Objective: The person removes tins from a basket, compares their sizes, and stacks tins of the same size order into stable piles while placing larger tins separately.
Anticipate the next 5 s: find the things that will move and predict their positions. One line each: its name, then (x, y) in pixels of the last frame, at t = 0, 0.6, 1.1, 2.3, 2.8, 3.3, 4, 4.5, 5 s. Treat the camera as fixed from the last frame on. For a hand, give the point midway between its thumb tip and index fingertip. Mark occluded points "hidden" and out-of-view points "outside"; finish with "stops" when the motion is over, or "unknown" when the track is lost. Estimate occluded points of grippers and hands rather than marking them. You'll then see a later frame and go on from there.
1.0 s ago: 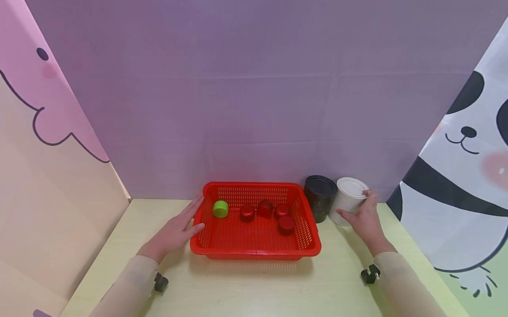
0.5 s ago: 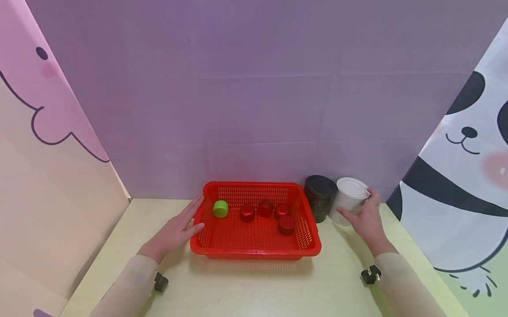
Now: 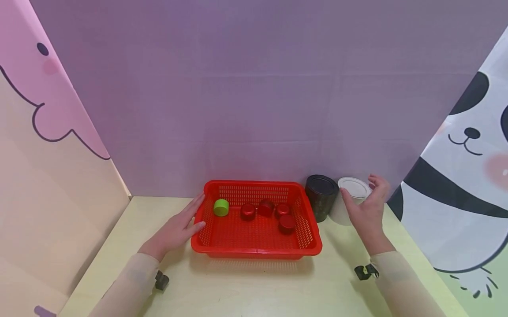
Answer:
right hand: (361, 183) (314, 180) (285, 190) (271, 204) (270, 208) (271, 212) (270, 215) (270, 210) (269, 204)

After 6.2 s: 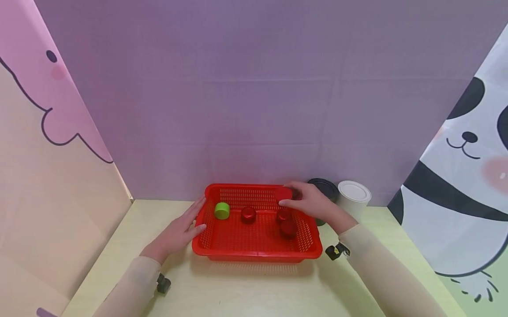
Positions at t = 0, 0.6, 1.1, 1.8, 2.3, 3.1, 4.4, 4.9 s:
wide red round tin: (285, 195) (300, 195) (313, 199) (324, 206) (326, 209) (326, 218) (327, 226) (327, 227)
right hand: (289, 197) (305, 196) (317, 199) (328, 205) (330, 209) (330, 216) (331, 224) (330, 226)

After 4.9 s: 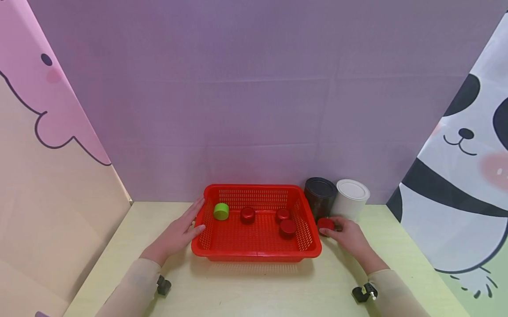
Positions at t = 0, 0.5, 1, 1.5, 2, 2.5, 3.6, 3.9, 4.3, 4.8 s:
right hand: (330, 225) (330, 225) (331, 224) (336, 213) (329, 207) (316, 209) (291, 221) (291, 224) (292, 227) (294, 228)

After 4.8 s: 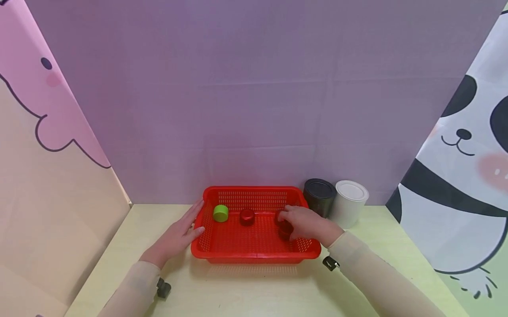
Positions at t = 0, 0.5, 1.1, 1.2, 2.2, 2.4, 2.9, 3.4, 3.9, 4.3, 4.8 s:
wide red round tin: (285, 230) (285, 230) (284, 228) (284, 227) (284, 219) (285, 217) (289, 210) (298, 207) (308, 208) (316, 207) (323, 211)
right hand: (293, 230) (294, 230) (291, 230) (290, 230) (288, 219) (288, 217) (292, 209) (301, 205) (315, 205) (322, 205) (328, 208)

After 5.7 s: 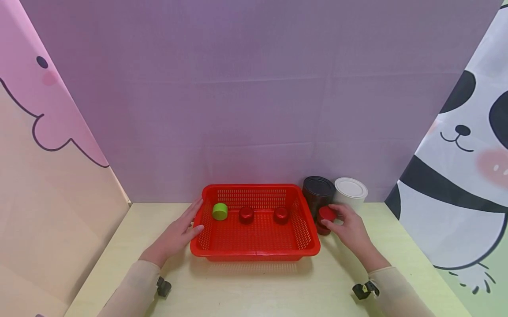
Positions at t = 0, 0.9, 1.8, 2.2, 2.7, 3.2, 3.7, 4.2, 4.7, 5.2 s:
right hand: (332, 211) (332, 214) (333, 210) (329, 206) (316, 203) (296, 203) (286, 204) (286, 206) (284, 207) (286, 212)

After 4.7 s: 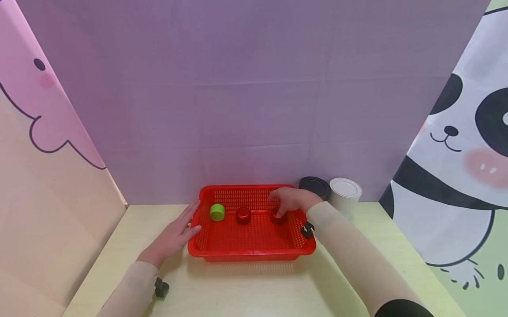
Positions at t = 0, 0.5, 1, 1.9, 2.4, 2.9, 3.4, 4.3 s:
small shiny red tin: (276, 216) (276, 215) (274, 215) (270, 216) (268, 215) (266, 211) (265, 209) (265, 205)
right hand: (281, 207) (283, 212) (280, 217) (276, 218) (274, 216) (272, 213) (271, 212) (269, 205)

